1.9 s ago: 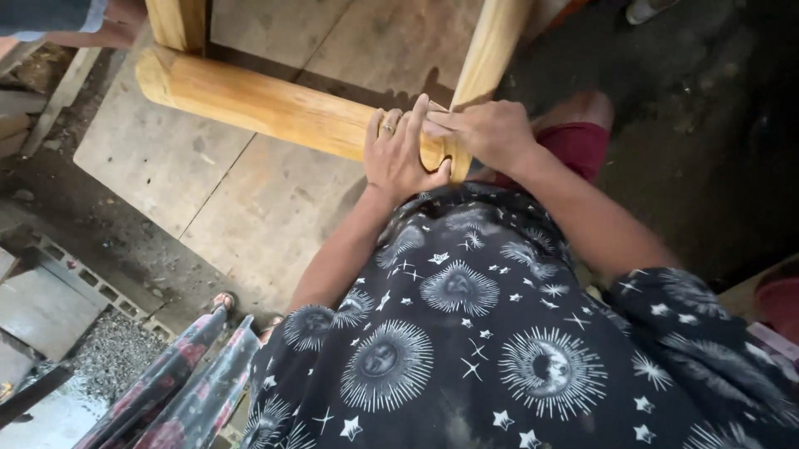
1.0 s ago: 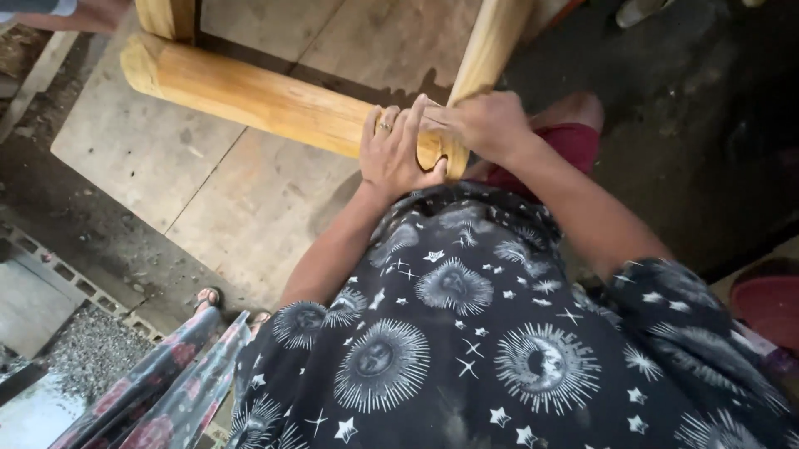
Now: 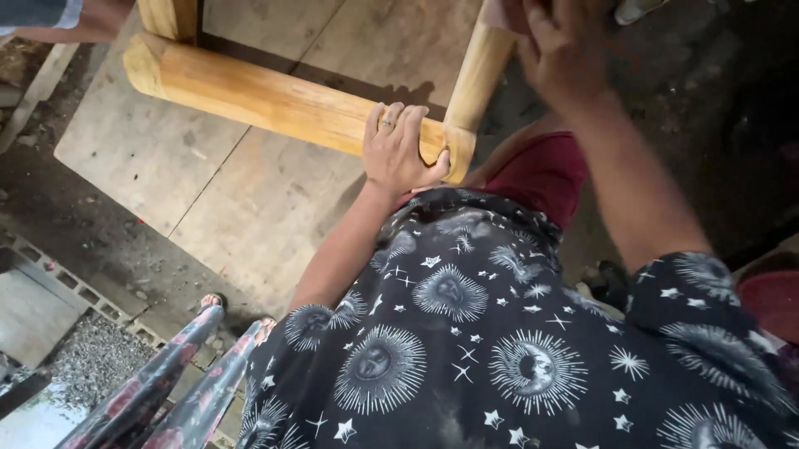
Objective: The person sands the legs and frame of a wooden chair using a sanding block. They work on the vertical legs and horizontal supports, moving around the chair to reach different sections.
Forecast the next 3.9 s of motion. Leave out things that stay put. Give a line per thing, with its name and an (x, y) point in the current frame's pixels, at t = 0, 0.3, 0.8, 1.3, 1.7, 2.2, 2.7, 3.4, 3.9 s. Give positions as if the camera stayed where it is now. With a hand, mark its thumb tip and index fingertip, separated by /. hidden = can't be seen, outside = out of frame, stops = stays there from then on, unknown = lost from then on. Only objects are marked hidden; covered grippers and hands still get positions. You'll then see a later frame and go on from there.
small pinkish sandpaper-wrapped sanding block: (506, 14) (491, 54) (468, 118) (483, 48) (471, 55) (490, 34) (490, 117) (482, 103) outside
left hand: (447, 147)/(422, 113) (448, 145)/(425, 116) (444, 148)/(425, 112) (445, 149)/(424, 111) (446, 150)/(421, 116) (441, 150)/(418, 100) (442, 149)/(421, 106) (453, 143)/(445, 115) (445, 144)/(435, 114)
right hand: (519, 35)/outside (528, 23)/(521, 10) (461, 126)/(453, 122) (513, 64)/(522, 93) (459, 129)/(457, 119) (514, 40)/(519, 68) (498, 157)/(485, 167) (489, 108)/(475, 95) (493, 36)/(497, 37)

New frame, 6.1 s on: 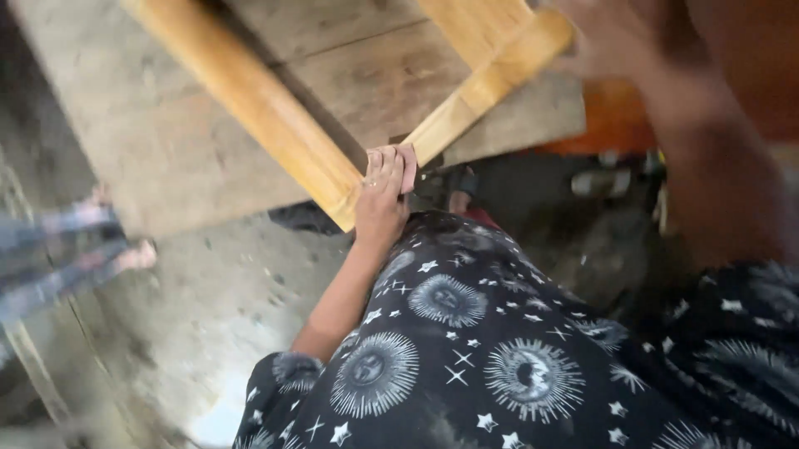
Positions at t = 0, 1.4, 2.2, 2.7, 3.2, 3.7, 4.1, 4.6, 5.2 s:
small pinkish sandpaper-wrapped sanding block: (399, 167) (376, 185) (409, 160) (402, 163) (345, 203) (319, 202) (354, 192) (394, 175) (401, 178)
left hand: (404, 182)/(399, 154) (389, 198)/(377, 180) (431, 179)/(415, 157) (423, 177)/(405, 160) (366, 215)/(338, 200) (334, 210)/(319, 194) (363, 209)/(371, 201) (390, 203)/(383, 182) (428, 192)/(410, 162)
right hand: (542, 57)/(542, 18) (557, 106)/(532, 63) (448, 103)/(456, 106) (433, 112)/(421, 105) (430, 105)/(421, 102) (432, 97)/(420, 97) (427, 99)/(420, 98) (430, 97)/(423, 97) (430, 95)/(426, 94)

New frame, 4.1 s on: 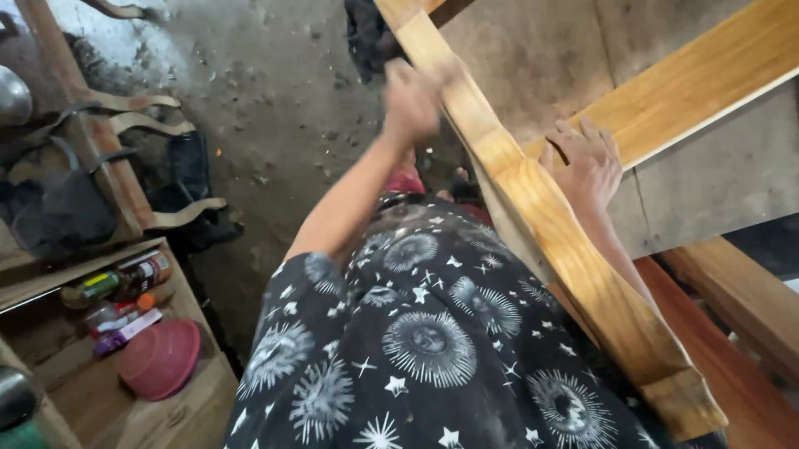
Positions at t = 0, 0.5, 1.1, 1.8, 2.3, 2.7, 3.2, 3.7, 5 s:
small pinkish sandpaper-wrapped sanding block: (446, 75) (479, 120) (479, 128) (488, 126) (467, 126) (437, 89) (420, 50) (454, 72) (416, 16)
left hand: (429, 89)/(437, 97) (450, 120)/(467, 109) (467, 160)/(497, 135) (473, 137)/(489, 147) (458, 141)/(476, 124) (439, 100)/(439, 75) (427, 61)/(415, 43) (427, 87)/(460, 76) (415, 35)/(409, 31)

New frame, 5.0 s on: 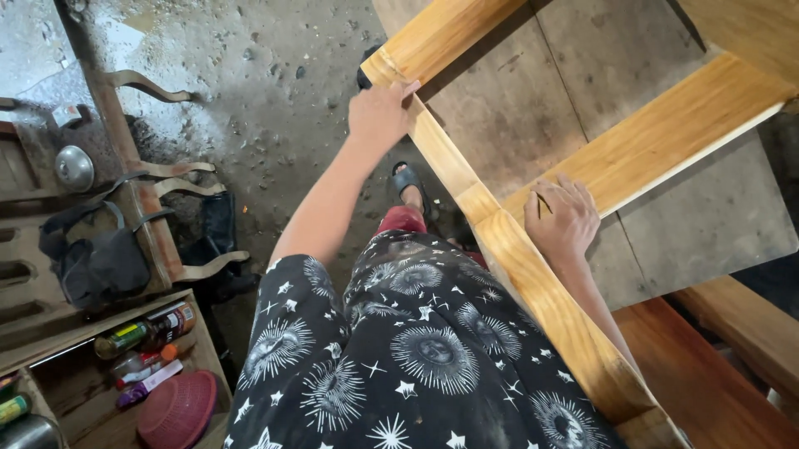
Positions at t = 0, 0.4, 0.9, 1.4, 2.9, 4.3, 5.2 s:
small pinkish sandpaper-wrapped sanding block: (404, 95) (410, 99) (398, 113) (411, 105) (450, 137) (477, 177) (460, 148)
left hand: (404, 110)/(400, 106) (396, 98)/(408, 92) (385, 117)/(395, 103) (396, 104)/(405, 100) (449, 156)/(456, 142) (474, 199)/(496, 186) (454, 155)/(478, 149)

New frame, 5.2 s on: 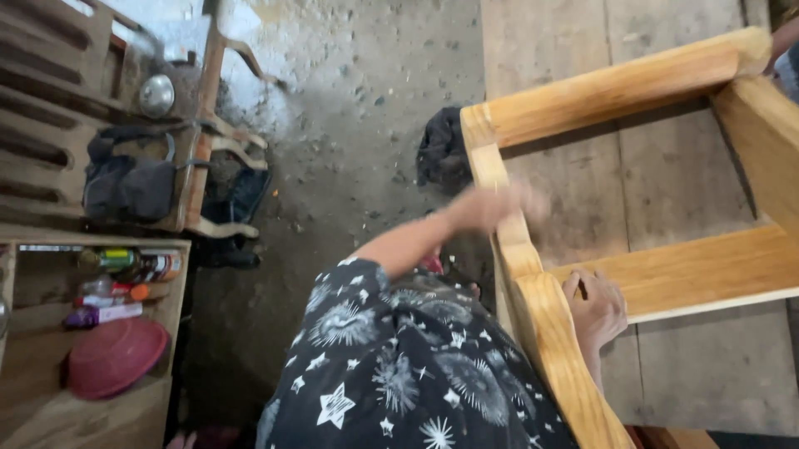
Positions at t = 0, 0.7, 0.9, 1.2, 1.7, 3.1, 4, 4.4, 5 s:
small pinkish sandpaper-wrapped sanding block: (529, 202) (526, 242) (509, 175) (528, 241) (518, 172) (517, 227) (534, 227) (522, 235) (512, 237)
left hand: (523, 205)/(543, 209) (507, 253)/(526, 245) (492, 182)/(502, 178) (505, 239)/(530, 251) (504, 173)/(514, 170) (509, 224)/(514, 214) (544, 232)/(536, 229) (530, 237)/(533, 232) (516, 237)/(519, 233)

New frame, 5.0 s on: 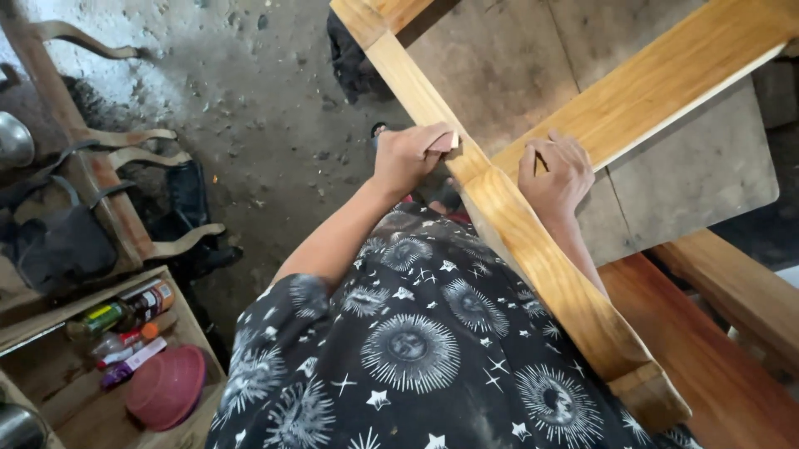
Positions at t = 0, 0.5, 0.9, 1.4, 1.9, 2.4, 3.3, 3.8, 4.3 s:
small pinkish sandpaper-wrapped sanding block: (443, 142) (476, 125) (481, 115) (454, 150) (486, 118) (441, 151) (492, 122) (446, 148) (483, 121)
left hand: (446, 141)/(449, 133) (478, 124)/(482, 114) (482, 114)/(483, 103) (459, 152)/(461, 142) (491, 119)/(493, 111) (456, 148)/(456, 148) (504, 129)/(480, 132) (450, 147)/(453, 136) (490, 123)/(481, 125)

